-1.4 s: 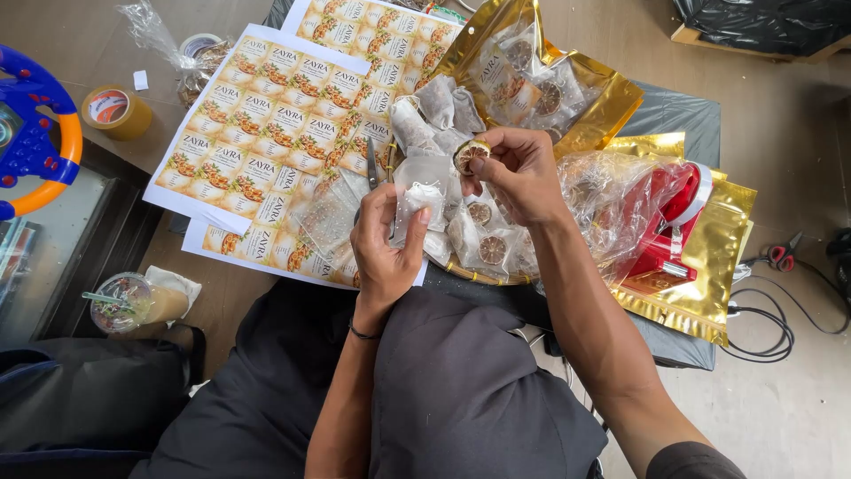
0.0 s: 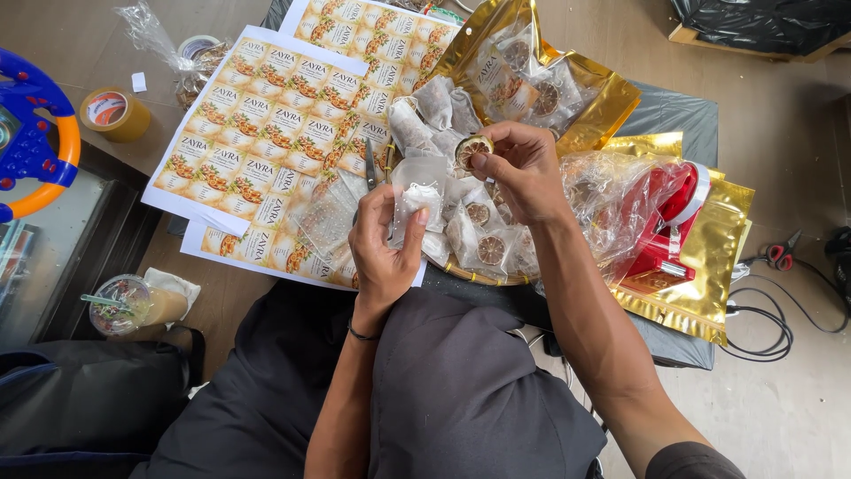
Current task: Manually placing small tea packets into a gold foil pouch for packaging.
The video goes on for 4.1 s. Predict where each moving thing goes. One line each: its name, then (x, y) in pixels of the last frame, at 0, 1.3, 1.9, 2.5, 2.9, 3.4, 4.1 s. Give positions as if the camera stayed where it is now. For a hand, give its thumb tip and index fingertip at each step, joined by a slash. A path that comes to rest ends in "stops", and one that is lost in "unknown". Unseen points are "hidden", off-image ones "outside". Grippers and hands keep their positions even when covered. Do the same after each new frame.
dried citrus slice: (473, 153) (487, 159) (458, 179) (445, 191) (436, 198) (432, 205) (428, 200)
left hand: (423, 212)/(400, 190) (424, 213)/(403, 192) (435, 213)/(412, 187) (430, 213)/(418, 188) (432, 213)/(415, 186) stops
right hand: (468, 159)/(473, 147) (478, 166)/(488, 157) (450, 192)/(466, 162) (447, 186)/(447, 179) (443, 190)/(438, 187) (438, 206)/(431, 194) (433, 212)/(436, 205)

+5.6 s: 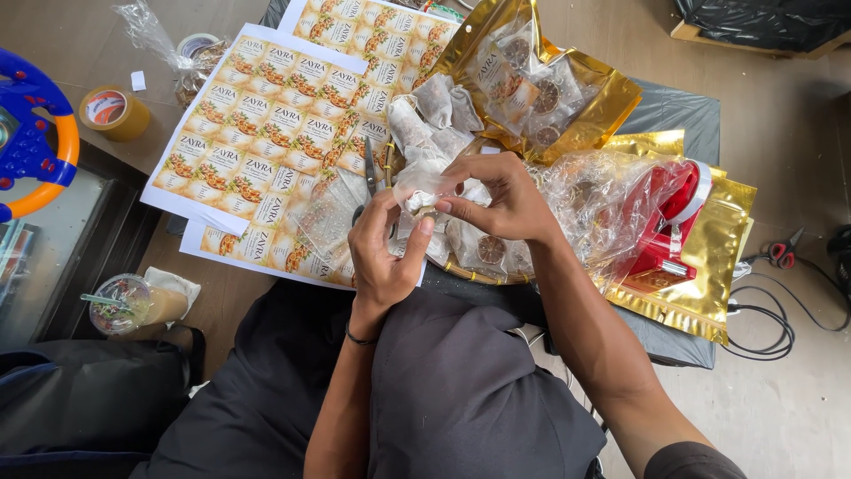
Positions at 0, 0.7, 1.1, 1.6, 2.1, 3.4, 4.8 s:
dried citrus slice: (425, 214) (429, 221) (432, 222) (432, 223) (433, 224) (440, 230) (431, 220)
small clear sachet with white tea bag: (420, 206) (426, 217) (429, 217) (430, 219) (432, 224) (439, 231) (430, 220)
left hand: (427, 217)/(415, 187) (408, 205)/(413, 197) (411, 207)/(415, 195) (411, 208)/(416, 190) (410, 208)/(418, 197) (410, 218)/(427, 225) (406, 218)/(399, 192)
right hand: (434, 205)/(435, 197) (436, 199)/(436, 199) (439, 196)/(436, 197) (442, 199)/(434, 190) (445, 201)/(440, 191) (455, 201)/(451, 212) (443, 210)/(436, 187)

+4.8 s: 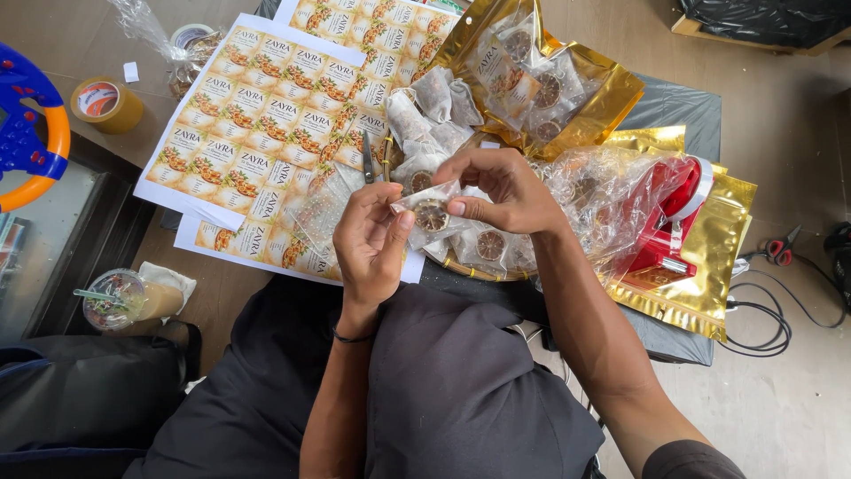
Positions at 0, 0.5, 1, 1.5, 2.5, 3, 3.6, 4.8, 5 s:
dried citrus slice: (431, 216) (434, 216) (441, 211) (459, 167) hidden hidden hidden hidden hidden
small clear sachet with white tea bag: (429, 216) (432, 215) (437, 207) (458, 164) (451, 166) (446, 183) hidden hidden hidden
left hand: (405, 213)/(398, 187) (409, 213)/(401, 198) (428, 208)/(420, 189) (455, 167)/(453, 145) (448, 179)/(452, 168) (437, 203)/(447, 166) (484, 218)/(488, 185) (485, 234)/(492, 202) (485, 234)/(492, 202)
right hand: (443, 205)/(436, 182) (446, 208)/(452, 208) (450, 198)/(451, 192) (469, 152)/(473, 149) (475, 165)/(472, 165) (491, 135)/(487, 135) (739, 175)/(793, 170) (759, 199)/(730, 189) (737, 191)/(711, 188)

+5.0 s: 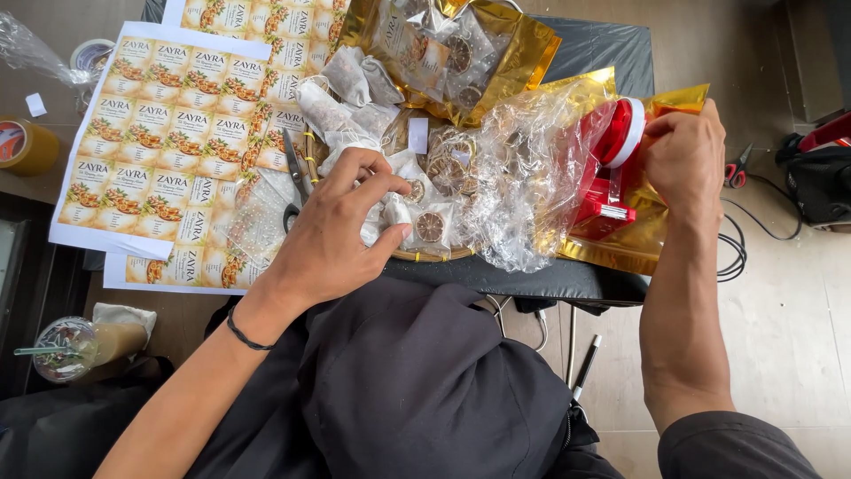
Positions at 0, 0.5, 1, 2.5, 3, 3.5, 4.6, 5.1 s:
gold foil pouch with clear front: (645, 190) (644, 187) (661, 178) hidden hidden (697, 110) (212, 141) (226, 143)
red tape dispenser: (606, 169) (606, 169) (606, 169) hidden hidden hidden (625, 160) (625, 160)
left hand: (407, 229)/(406, 195) (407, 229)/(406, 196) (403, 231)/(402, 198) (401, 234)/(399, 198) (400, 236)/(397, 202) (399, 216)/(392, 177) (350, 182)/(329, 200) (360, 189)/(325, 219)
right hand: (669, 132)/(646, 133) (623, 125)/(656, 130) (631, 129)/(714, 116) unknown

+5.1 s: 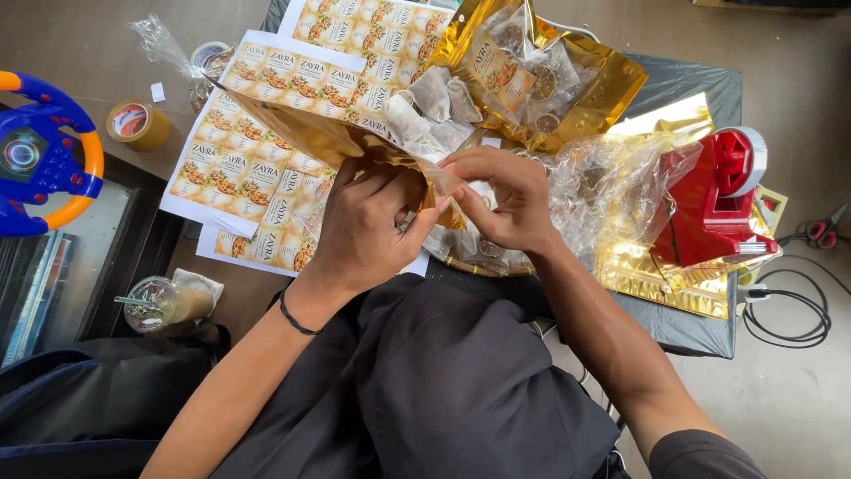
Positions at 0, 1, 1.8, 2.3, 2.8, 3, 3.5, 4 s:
gold foil pouch with clear front: (339, 140) (348, 139) (345, 146) (398, 128) (386, 130) (384, 131) (408, 131) (381, 144)
left hand: (448, 195)/(412, 217) (435, 211)/(436, 219) (430, 196)/(429, 208) (476, 214)/(451, 214) (394, 129)/(352, 112) (388, 128)/(342, 102) (422, 150)/(375, 110) (379, 157)/(357, 103)
right hand: (446, 187)/(443, 173) (453, 189)/(486, 214) (458, 189)/(454, 221) (460, 182)/(471, 161) (440, 194)/(461, 170) (433, 208)/(445, 181) (470, 198)/(436, 147) (436, 217)/(453, 147)

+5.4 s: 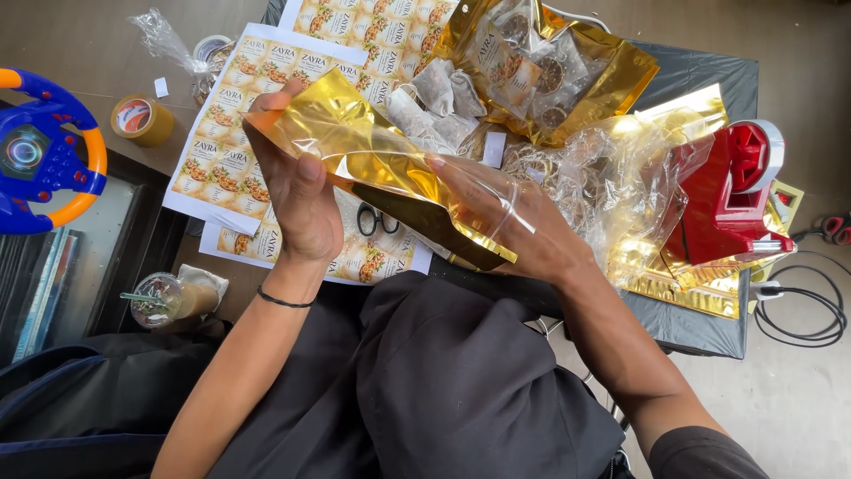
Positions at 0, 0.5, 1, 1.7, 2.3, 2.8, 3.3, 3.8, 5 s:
gold foil pouch with clear front: (383, 170) (384, 166) (381, 168) (384, 170) (340, 151) (350, 145) (376, 111) (356, 172) (349, 184)
left hand: (313, 161)/(286, 103) (314, 153)/(291, 129) (308, 183)/(285, 85) (319, 181)/(313, 104) (362, 169)/(330, 95) (383, 178)/(331, 99) (356, 189)/(222, 97) (443, 246)/(458, 152) (439, 229)/(427, 140)
right hand: (460, 247)/(433, 161) (482, 207)/(443, 159) (456, 231)/(435, 166) (470, 281)/(439, 156) (479, 241)/(428, 216) (470, 269)/(473, 148) (485, 217)/(499, 136) (447, 246)/(451, 182) (524, 221)/(523, 185)

